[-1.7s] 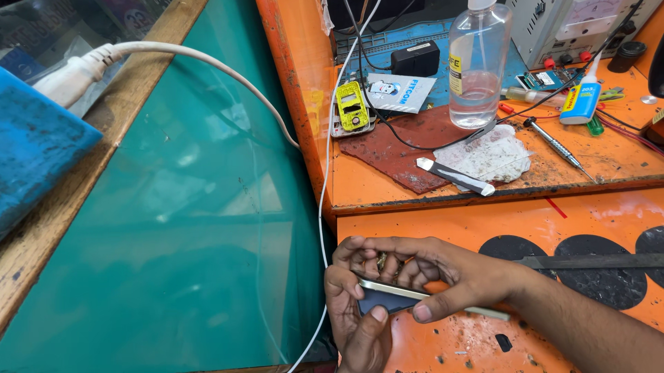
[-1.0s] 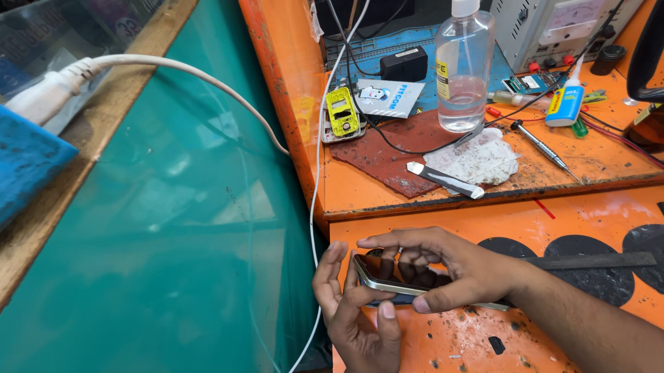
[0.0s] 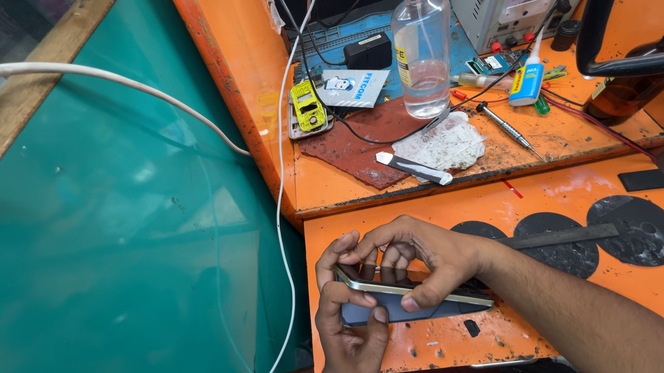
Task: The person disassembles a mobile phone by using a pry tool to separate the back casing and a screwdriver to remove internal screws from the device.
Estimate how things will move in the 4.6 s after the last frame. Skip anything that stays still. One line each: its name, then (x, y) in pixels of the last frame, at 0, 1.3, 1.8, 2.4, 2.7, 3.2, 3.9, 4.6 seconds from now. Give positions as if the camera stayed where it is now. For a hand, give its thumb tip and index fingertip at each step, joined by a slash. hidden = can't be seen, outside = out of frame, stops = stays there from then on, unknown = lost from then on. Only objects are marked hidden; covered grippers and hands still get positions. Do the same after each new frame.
gold-framed smartphone body: (407, 285) (394, 264) (401, 259) (407, 252) (413, 248) (427, 269) (470, 160) (491, 139)
blue-grey phone back cover: (405, 310) (380, 282) (377, 288) (370, 287) (370, 287) (367, 288) (372, 272) (427, 270)
left hand: (381, 295)/(370, 298) (399, 309)/(380, 270) (388, 308)/(352, 237) (370, 312)/(364, 245) (364, 314)/(367, 248) (350, 301)/(369, 260) (368, 273)/(368, 245) (414, 275)/(400, 234)
right hand: (413, 304)/(351, 264) (406, 284)/(354, 224) (419, 270)/(364, 227) (431, 252)/(368, 215) (440, 248)/(368, 217) (427, 217)/(377, 214) (499, 105)/(459, 102) (538, 92)/(501, 75)

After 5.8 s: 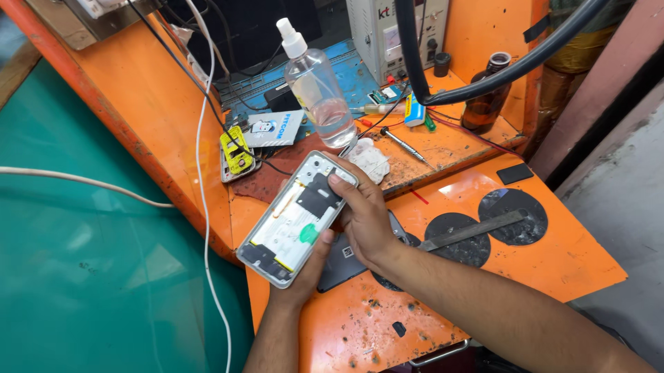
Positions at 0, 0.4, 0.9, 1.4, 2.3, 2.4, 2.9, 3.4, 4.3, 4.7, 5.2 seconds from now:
gold-framed smartphone body: (298, 219) (289, 222) (299, 240) (305, 256) (307, 266) (307, 267) (308, 263) (302, 260) (312, 263) (315, 267) (319, 268)
silver precision screwdriver: (406, 147) (397, 145) (335, 176) (326, 168) (360, 194) (359, 196) (357, 202) (369, 196) (369, 208) (369, 211) (375, 211)
left hand: (331, 239)/(305, 204) (291, 237)/(281, 189) (275, 237)/(305, 208) (246, 219)/(309, 206) (274, 224)/(333, 210) (278, 226)/(333, 210) (284, 222)/(332, 214) (275, 222)/(326, 209) (295, 226)/(334, 228) (295, 228)/(332, 226) (302, 229)/(337, 227)
right hand: (341, 174)/(325, 157) (393, 147)/(403, 129) (338, 157)/(328, 149) (343, 170)/(340, 161) (356, 202)/(348, 187) (356, 203)/(351, 188) (353, 208)/(351, 194) (365, 204)/(361, 194) (360, 221)/(355, 208) (362, 224)/(338, 195) (371, 224)/(345, 199)

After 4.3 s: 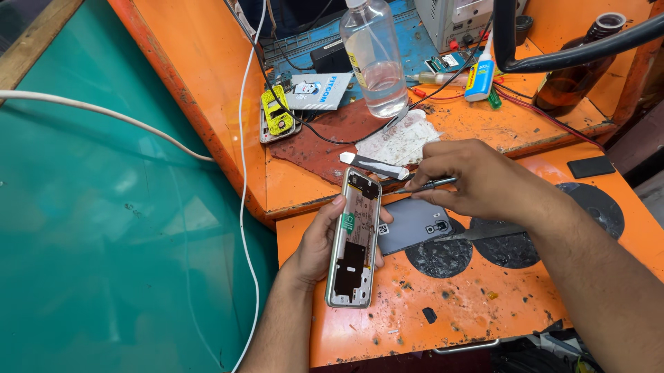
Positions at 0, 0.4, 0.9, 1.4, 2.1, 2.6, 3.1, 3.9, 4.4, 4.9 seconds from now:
gold-framed smartphone body: (355, 237) (357, 242) (361, 244) (363, 245) (360, 244) (364, 246) (372, 251) (336, 230) stops
silver precision screwdriver: (426, 185) (427, 189) (431, 190) (432, 192) (427, 179) (408, 178) (401, 182) (408, 190) (415, 178) (418, 179)
left hand: (340, 196)/(381, 204) (341, 198)/(378, 201) (348, 200)/(384, 203) (353, 203)/(379, 203) (350, 203)/(385, 216) (349, 205)/(383, 206) (361, 212)/(384, 188) (322, 189)/(364, 194) (319, 187)/(367, 193) (324, 189)/(370, 193)
right hand: (414, 199)/(409, 184) (417, 203)/(393, 168) (426, 204)/(399, 173) (421, 209)/(407, 182) (429, 193)/(411, 174) (391, 202)/(381, 159) (388, 207)/(382, 166) (408, 213)/(383, 179) (412, 188)/(399, 174) (412, 189)/(406, 176)

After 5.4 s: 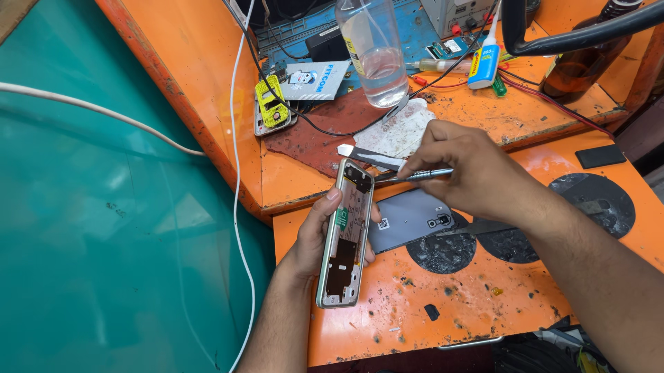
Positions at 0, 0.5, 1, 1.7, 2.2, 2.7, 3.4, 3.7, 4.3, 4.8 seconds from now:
gold-framed smartphone body: (347, 233) (345, 235) (344, 239) (348, 241) (347, 238) (360, 243) (360, 244) (339, 231) (333, 230) (344, 231)
left hand: (331, 190)/(370, 206) (333, 193)/(368, 199) (335, 193)/(371, 196) (342, 193)/(376, 196) (340, 191)/(377, 203) (354, 203)/(379, 189) (356, 207)/(375, 188) (326, 185)/(371, 197) (319, 181)/(367, 187) (334, 186)/(370, 192)
right hand: (406, 191)/(395, 167) (409, 190)/(393, 168) (407, 194)/(400, 181) (421, 192)/(415, 186) (419, 187)/(410, 170) (387, 200)/(382, 161) (392, 203)/(384, 165) (399, 202)/(388, 176) (404, 182)/(396, 169) (409, 179)/(406, 179)

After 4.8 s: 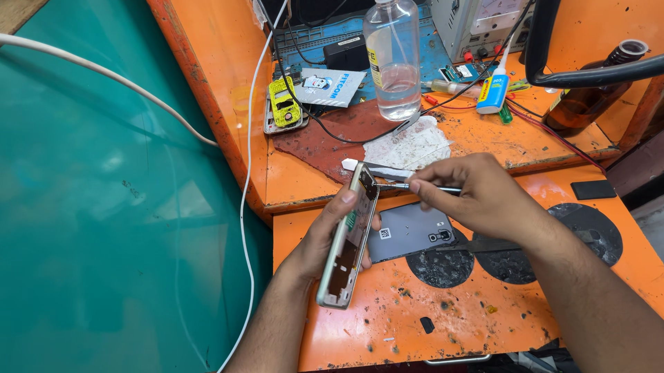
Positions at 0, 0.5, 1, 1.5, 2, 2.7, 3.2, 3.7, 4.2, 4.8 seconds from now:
gold-framed smartphone body: (349, 236) (350, 237) (350, 237) (350, 236) (361, 248) (372, 258) (337, 231) stops
silver precision screwdriver: (423, 188) (423, 186) (424, 189) (430, 187) (428, 184) (425, 189) (414, 201) (415, 181) stops
left hand: (345, 191)/(376, 200) (348, 191)/(374, 188) (349, 192)/(377, 192) (348, 194)/(376, 200) (367, 207)/(387, 197) (381, 222)/(389, 199) (330, 186)/(372, 190) (331, 186)/(377, 181) (335, 186)/(374, 175) (337, 186)/(374, 176)
right hand: (418, 192)/(413, 191) (413, 190)/(398, 164) (414, 204)/(397, 173) (423, 200)/(415, 184) (398, 201)/(399, 165) (395, 207)/(401, 166) (400, 215)/(392, 188) (411, 190)/(407, 172) stops

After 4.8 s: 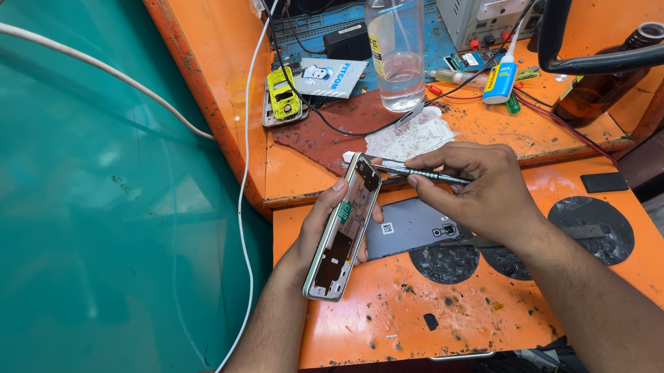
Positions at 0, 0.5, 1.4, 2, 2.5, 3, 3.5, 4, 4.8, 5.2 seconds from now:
gold-framed smartphone body: (342, 227) (344, 228) (341, 225) (350, 232) (364, 244) (371, 249) (341, 228) (342, 228) (347, 230) (348, 229)
silver precision screwdriver: (423, 174) (421, 174) (421, 176) (441, 166) (431, 170) (440, 164) (413, 196) (427, 172) (414, 173) (416, 172)
left hand: (338, 179)/(376, 168) (352, 183)/(374, 161) (350, 181)/(374, 161) (356, 188)/(379, 167) (383, 212)/(389, 173) (397, 227)/(391, 174) (347, 191)/(365, 160) (341, 180)/(381, 170) (354, 187)/(377, 180) (354, 184)/(379, 169)
right hand: (415, 183)/(410, 165) (418, 178)/(411, 171) (410, 193)/(400, 164) (408, 181)/(418, 153) (399, 190)/(409, 146) (401, 186)/(416, 145) (406, 225)/(391, 193) (423, 180)/(405, 154) (428, 170)/(417, 171) (423, 178)/(412, 137)

